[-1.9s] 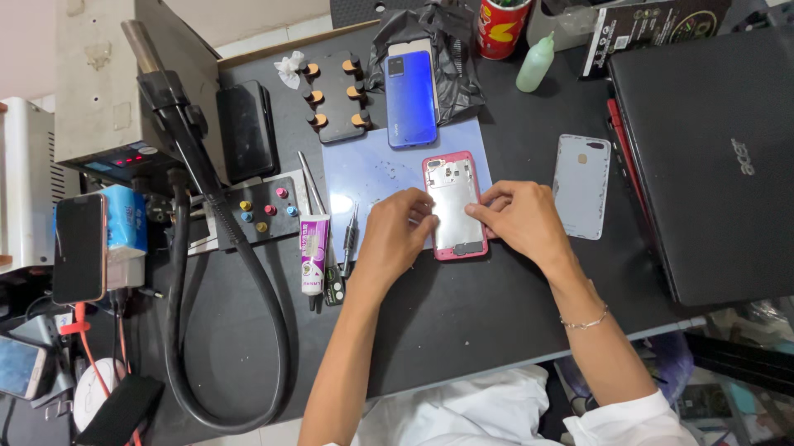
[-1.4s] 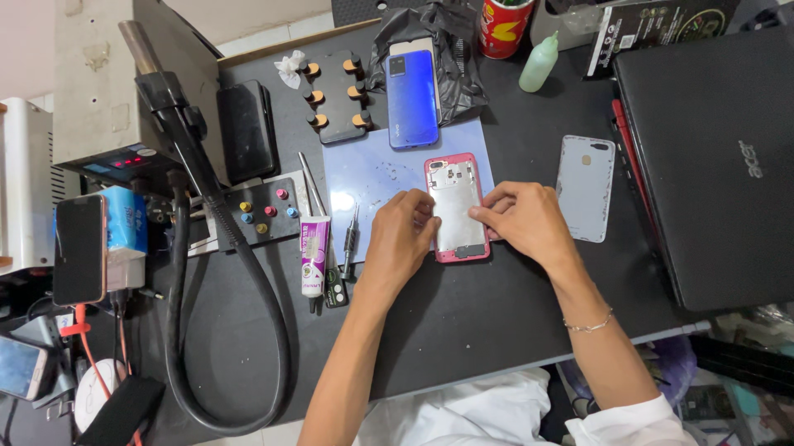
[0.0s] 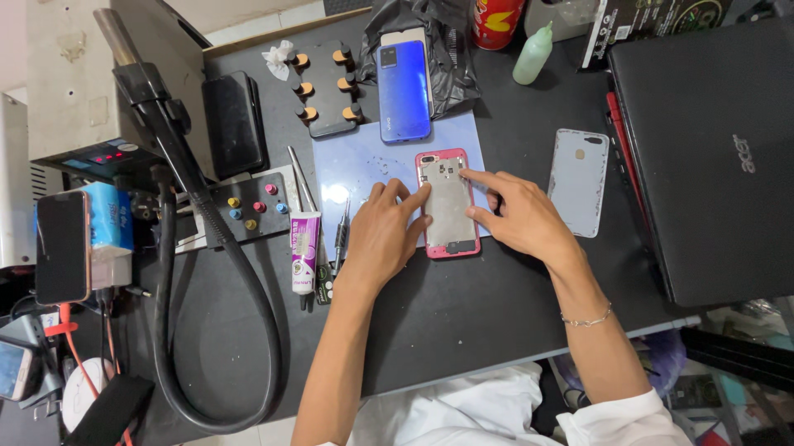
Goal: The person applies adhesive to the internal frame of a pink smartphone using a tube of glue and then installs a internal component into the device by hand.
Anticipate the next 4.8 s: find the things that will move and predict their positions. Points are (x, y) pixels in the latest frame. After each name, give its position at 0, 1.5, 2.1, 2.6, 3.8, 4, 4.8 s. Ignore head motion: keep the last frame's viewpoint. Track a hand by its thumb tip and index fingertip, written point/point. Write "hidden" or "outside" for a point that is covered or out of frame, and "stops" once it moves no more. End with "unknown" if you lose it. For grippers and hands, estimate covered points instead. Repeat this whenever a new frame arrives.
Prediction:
small black precision screwdriver: (342, 235) hidden (348, 223) (347, 175) (349, 179) (350, 181) (369, 183)
left hand: (427, 220)/(426, 188) (353, 216)/(339, 220) (355, 229)/(336, 230) (345, 187)/(336, 180) (354, 189)/(343, 177) (354, 191)/(345, 177) (368, 193)/(364, 175)
right hand: (469, 214)/(463, 170) (478, 195)/(467, 200) (444, 196)/(448, 196) (406, 179)/(401, 166) (404, 170)/(398, 156) (411, 164)/(406, 152) (408, 176)/(405, 164)

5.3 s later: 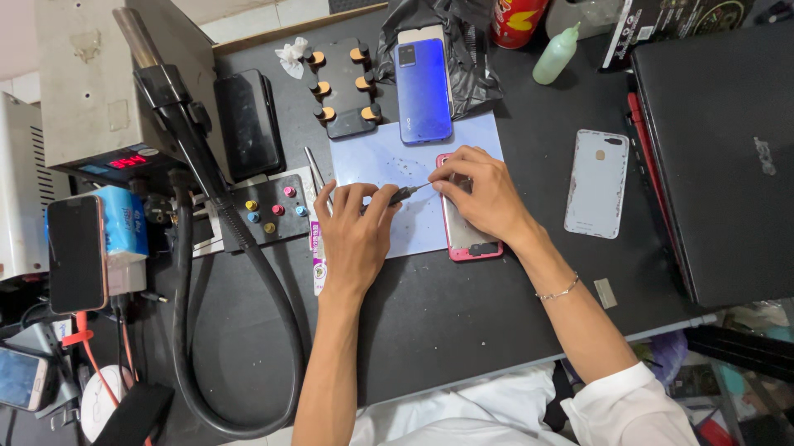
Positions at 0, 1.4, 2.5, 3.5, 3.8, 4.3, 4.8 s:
small black precision screwdriver: (398, 196) (395, 193) (433, 174) (451, 161) (454, 161) (464, 164) hidden
left hand: (395, 204)/(394, 186) (394, 201)/(385, 188) (441, 181)/(433, 170) (457, 167)/(448, 154) (460, 167)/(449, 156) (453, 169)/(464, 154) (474, 155)/(474, 130)
right hand: (437, 185)/(432, 176) (438, 181)/(436, 176) (484, 202)/(482, 172) stops

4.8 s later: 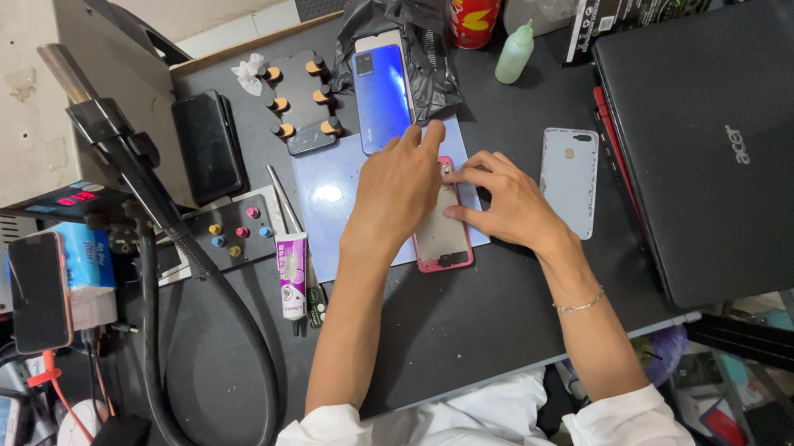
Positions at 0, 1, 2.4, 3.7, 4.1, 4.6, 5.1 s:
left hand: (433, 167)/(430, 142) (438, 172)/(434, 143) (440, 170)/(431, 139) (408, 167)/(409, 136) (420, 168)/(421, 141) stops

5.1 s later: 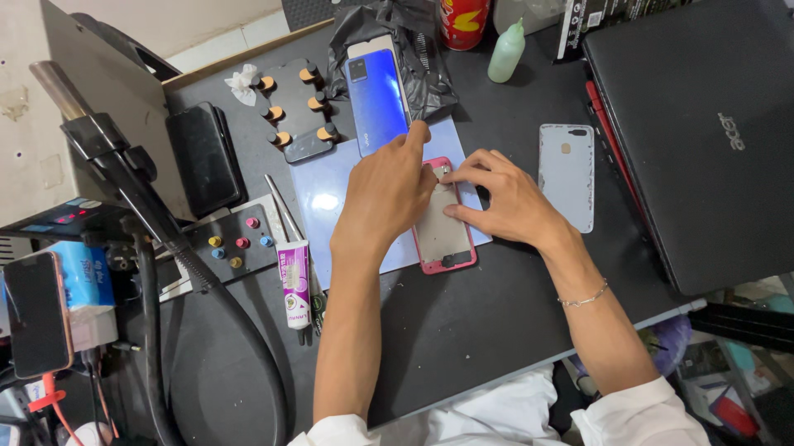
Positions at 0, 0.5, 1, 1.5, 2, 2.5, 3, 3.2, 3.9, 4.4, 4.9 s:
left hand: (421, 169)/(419, 141) (434, 165)/(412, 139) (429, 185)/(440, 124) (429, 158)/(419, 131) (423, 171)/(436, 120) (428, 175)/(430, 120) (430, 168)/(428, 133) (434, 173)/(445, 117) (426, 174)/(434, 115) (428, 163)/(422, 127) (430, 167)/(438, 124)

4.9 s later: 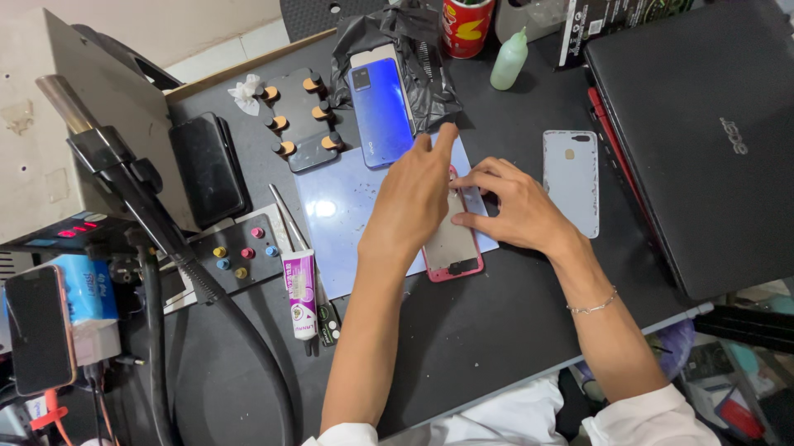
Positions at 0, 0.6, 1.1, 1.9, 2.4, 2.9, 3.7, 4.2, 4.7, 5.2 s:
small black precision screwdriver: hidden hidden (353, 199) (339, 199) (341, 199) (342, 196) (353, 198) (353, 199) (357, 197) (373, 182)
left hand: (438, 177)/(446, 134) (434, 182)/(421, 150) (346, 204)/(347, 194) (337, 209)/(335, 193) (337, 207)/(334, 194) (340, 204)/(337, 194) (354, 207)/(354, 195) (357, 208)/(354, 195) (368, 205)/(362, 190) (389, 191)/(385, 174)
right hand: (456, 223)/(457, 188) (455, 223)/(455, 190) (447, 199)/(455, 191) (395, 216)/(382, 198) (394, 219)/(379, 204) (394, 220)/(383, 201) (395, 211)/(396, 203) (394, 212)/(399, 204) (398, 208)/(405, 202) (433, 206)/(428, 177)

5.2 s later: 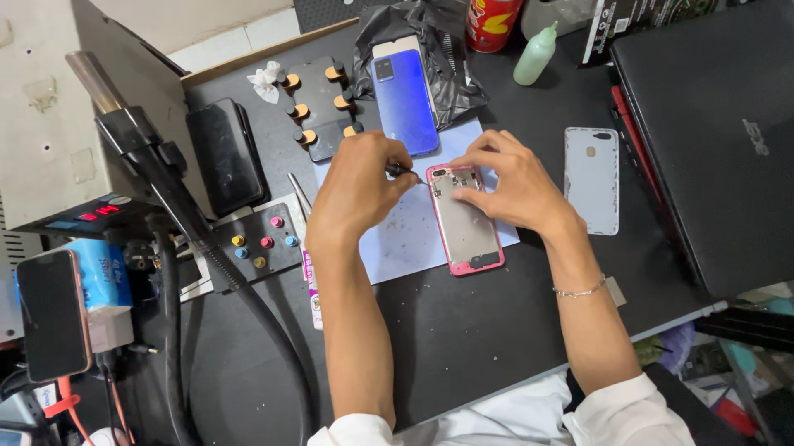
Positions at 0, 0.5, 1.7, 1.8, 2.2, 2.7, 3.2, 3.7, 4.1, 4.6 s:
small black precision screwdriver: (397, 170) (414, 171) hidden hidden hidden hidden hidden hidden hidden hidden
left hand: (413, 180)/(409, 163) (423, 181)/(421, 167) (423, 152)/(410, 144) (416, 158)/(416, 139) (420, 154)/(405, 142) (418, 166)/(426, 126) (414, 160)/(423, 122) (423, 159)/(433, 118) (421, 164)/(437, 113) (439, 155)/(430, 111)

